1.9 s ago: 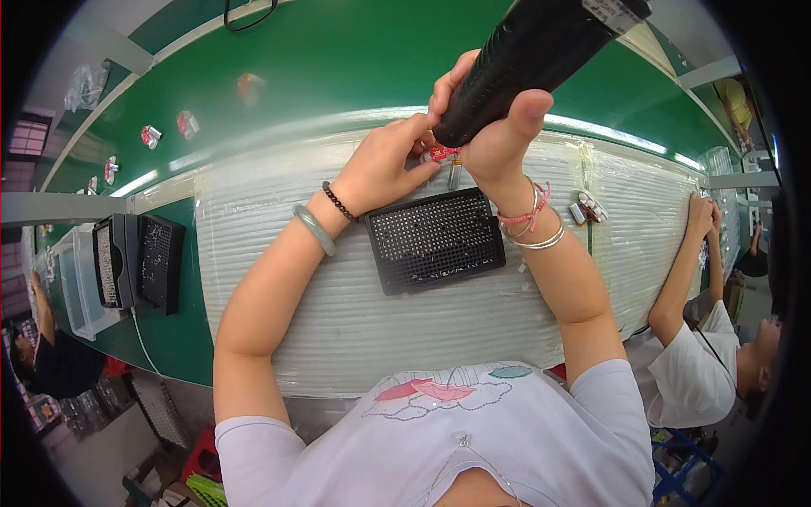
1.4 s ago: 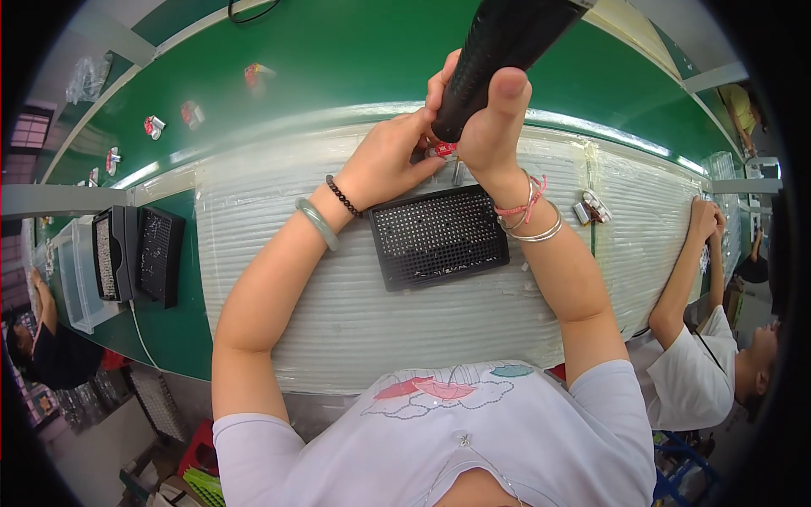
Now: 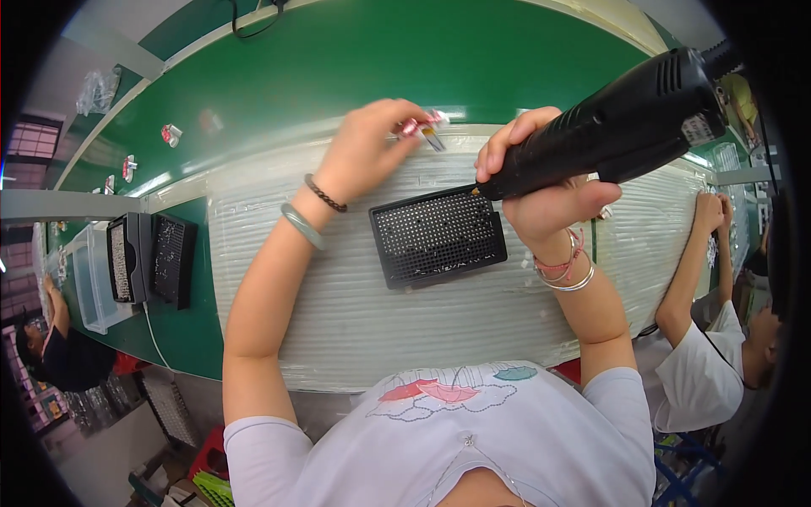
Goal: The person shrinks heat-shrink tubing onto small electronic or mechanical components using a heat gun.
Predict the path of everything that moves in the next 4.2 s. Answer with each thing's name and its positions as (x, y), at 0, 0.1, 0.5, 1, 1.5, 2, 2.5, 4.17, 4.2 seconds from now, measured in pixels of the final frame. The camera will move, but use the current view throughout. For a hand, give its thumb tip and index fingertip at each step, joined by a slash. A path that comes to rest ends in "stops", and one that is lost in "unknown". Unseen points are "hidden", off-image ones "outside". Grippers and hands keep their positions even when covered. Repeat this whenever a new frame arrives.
black electric screwdriver-style tool: (608, 129) (595, 121) (580, 112) (593, 105) (564, 67) (571, 69) (591, 83) (578, 114) (578, 113)
small red circuit module with battery: (421, 125) (432, 147) (436, 150) (441, 153) (445, 157) (442, 153) (435, 159) (445, 154) (444, 154)
left hand: (420, 138)/(428, 119) (427, 156)/(438, 138) (430, 164)/(444, 146) (430, 165)/(446, 147) (435, 170)/(452, 152) (440, 171)/(446, 150) (451, 162)/(447, 157) (430, 168)/(438, 157) (430, 167)/(439, 156)
right hand: (629, 207)/(507, 134) (613, 200)/(498, 128) (588, 194)/(486, 132) (617, 188)/(499, 119) (581, 120)/(487, 87) (595, 126)/(489, 80) (629, 162)/(488, 77) (595, 206)/(484, 130) (591, 205)/(483, 131)

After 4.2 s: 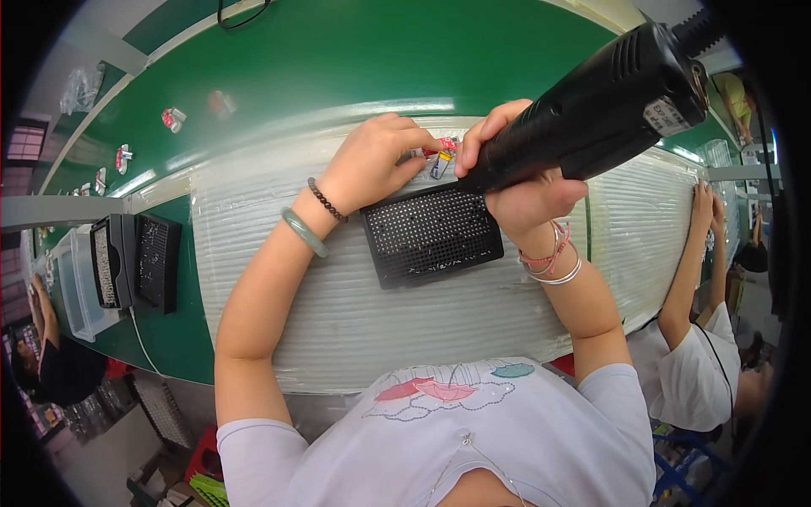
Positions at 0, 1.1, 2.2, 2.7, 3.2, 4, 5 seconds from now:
black electric screwdriver-style tool: (585, 112) (526, 45) (504, 48) (604, 69) (572, 62) (513, 47) (495, 25)
left hand: (424, 161)/(433, 150) (429, 162)/(430, 128) (422, 160)/(425, 150) (428, 138)/(423, 130) (432, 152)/(418, 143) (425, 162)/(417, 141) (425, 159)/(413, 150)
right hand: (599, 206)/(484, 125) (535, 94)/(437, 71) (505, 80)/(447, 84) (668, 179)/(521, 47) (635, 156)/(460, 60) (510, 80)/(437, 79) (503, 70)/(431, 72)

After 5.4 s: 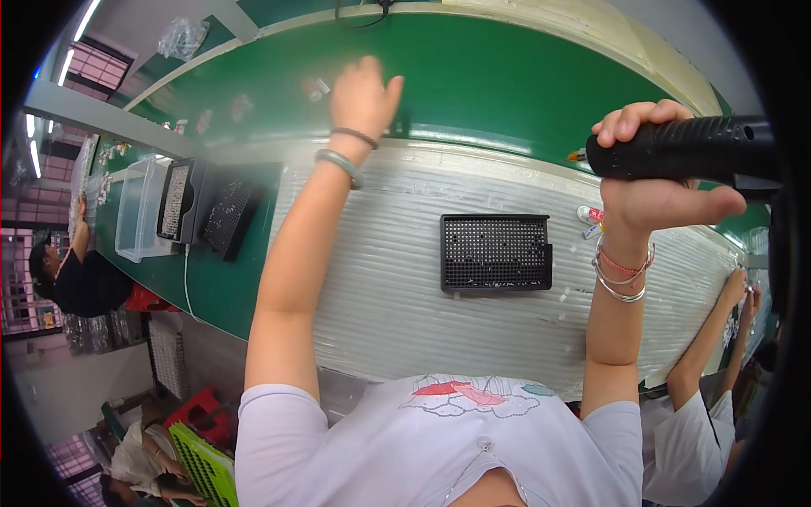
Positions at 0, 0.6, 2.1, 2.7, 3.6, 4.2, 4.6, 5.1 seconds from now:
black electric screwdriver-style tool: (691, 150) (679, 174) (647, 180) (643, 139) (609, 126) (653, 183) (643, 177) (647, 173)
small red circuit module with battery: (314, 87) (416, 88) (523, 186) stops
left hand: (398, 80)/(375, 73) (418, 94)/(416, 82) (500, 187)/(524, 188) (501, 192)/(521, 185) stops
right hand: (740, 248)/(655, 117) (712, 248)/(615, 152) (626, 237)/(569, 178) (645, 186)/(574, 133) (601, 147)/(559, 144) (650, 245)/(582, 173) (635, 235)/(572, 173) (644, 236)/(576, 169)

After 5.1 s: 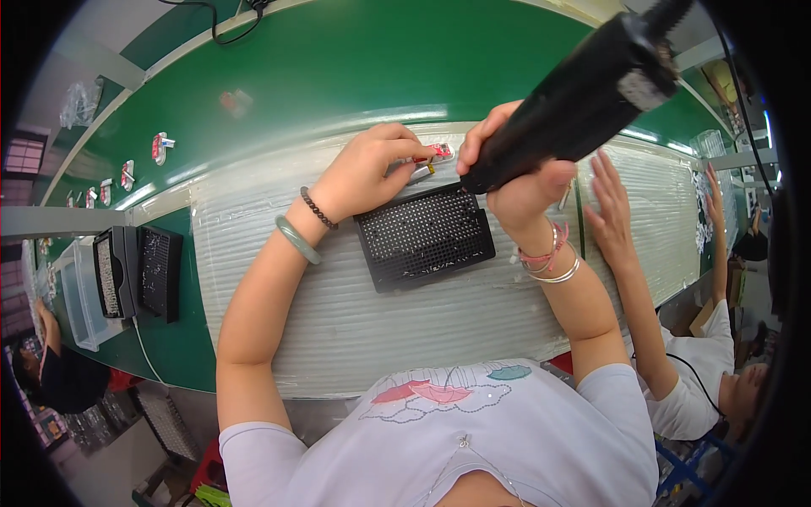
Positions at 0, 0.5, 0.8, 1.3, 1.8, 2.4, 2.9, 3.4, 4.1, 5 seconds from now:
black electric screwdriver-style tool: (573, 104) (503, 52) (490, 52) (464, 52) (630, 85) (605, 101) (560, 104) (542, 92) (609, 119) (555, 102)
small red circuit module with battery: (435, 153) (427, 156) (426, 156) (423, 157) (502, 166) hidden hidden hidden hidden hidden
small red circuit module with battery: (236, 103) (236, 103) (236, 103) (236, 103) (236, 103) (306, 89) (419, 151) (418, 150) (427, 152) (427, 152)
left hand: (412, 165)/(429, 151) (416, 165)/(418, 142) (416, 165)/(415, 137) (417, 166)/(411, 144) (459, 134)/(465, 121) (309, 97)/(308, 82) (413, 165)/(425, 146) (414, 164)/(425, 146) (446, 225)/(440, 211) (409, 187)/(419, 180)
right hand: (586, 182)/(485, 121) (504, 90)/(430, 89) (488, 91)/(422, 95) (446, 86)/(413, 103) (713, 184)/(593, 48) (658, 182)/(501, 99) (577, 177)/(469, 125) (539, 170)/(453, 129) (660, 200)/(511, 114) (557, 181)/(462, 133)

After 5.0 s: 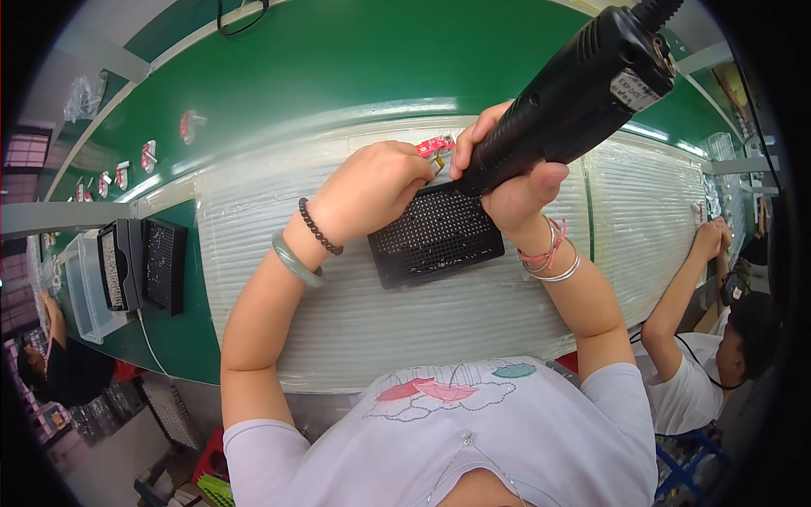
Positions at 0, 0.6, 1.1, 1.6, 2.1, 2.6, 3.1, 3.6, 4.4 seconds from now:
black electric screwdriver-style tool: (570, 101) (572, 58) (545, 52) (596, 77) (596, 76) (564, 51) (546, 49) (522, 48) (599, 103)
left hand: (418, 182)/(428, 176) (420, 166)/(427, 150) (422, 162)/(425, 151) (452, 162)/(434, 146) (444, 152)/(434, 148) (425, 160)/(432, 143) stops
right hand: (570, 183)/(474, 129) (604, 116)/(490, 66) (553, 97)/(473, 78) (632, 162)/(482, 67) (635, 166)/(485, 64) (580, 111)/(477, 69) (544, 90)/(472, 78) (528, 79)/(460, 78) (642, 192)/(502, 112)

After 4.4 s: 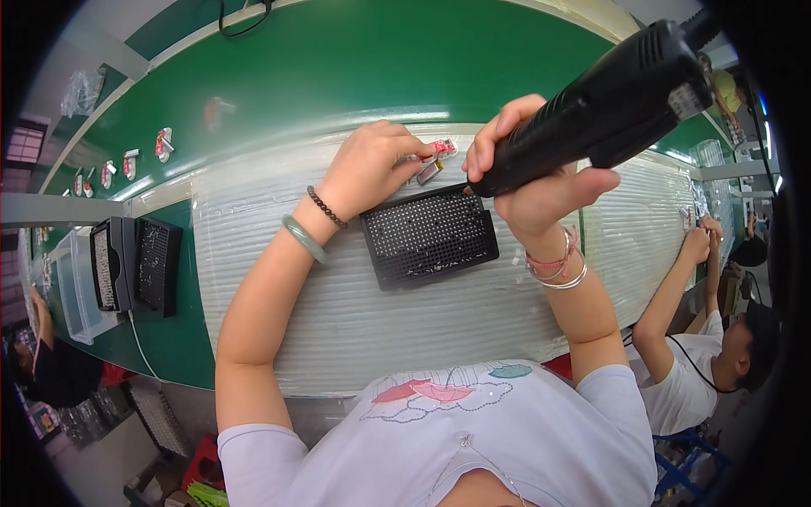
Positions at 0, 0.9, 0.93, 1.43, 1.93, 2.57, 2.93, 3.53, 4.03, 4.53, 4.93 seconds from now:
black electric screwdriver-style tool: (593, 112) (568, 112) (567, 111) (546, 47) (507, 51) (486, 37) (640, 91) (595, 107) (560, 107) (548, 99) (576, 94)
small red circuit module with battery: (438, 150) (438, 149) (438, 149) (439, 150) (430, 151) (427, 152) (492, 174) hidden hidden hidden hidden
small red circuit module with battery: (217, 113) (217, 113) (217, 113) (217, 113) (217, 113) (217, 113) (217, 113) (373, 100) (431, 145) stops
left hand: (421, 166)/(427, 154) (421, 165)/(428, 151) (422, 165)/(428, 152) (424, 164)/(430, 140) (420, 164)/(419, 133) (420, 161)/(417, 131) (379, 91)/(376, 80) (367, 107)/(364, 90) (420, 160)/(429, 143) stops
right hand: (633, 193)/(501, 119) (576, 186)/(479, 136) (572, 186)/(477, 137) (569, 106)/(454, 69) (506, 89)/(432, 94) (508, 82)/(431, 80) (711, 188)/(595, 57) (622, 190)/(488, 127) (573, 184)/(466, 128) (550, 181)/(457, 131) (600, 173)/(477, 111)

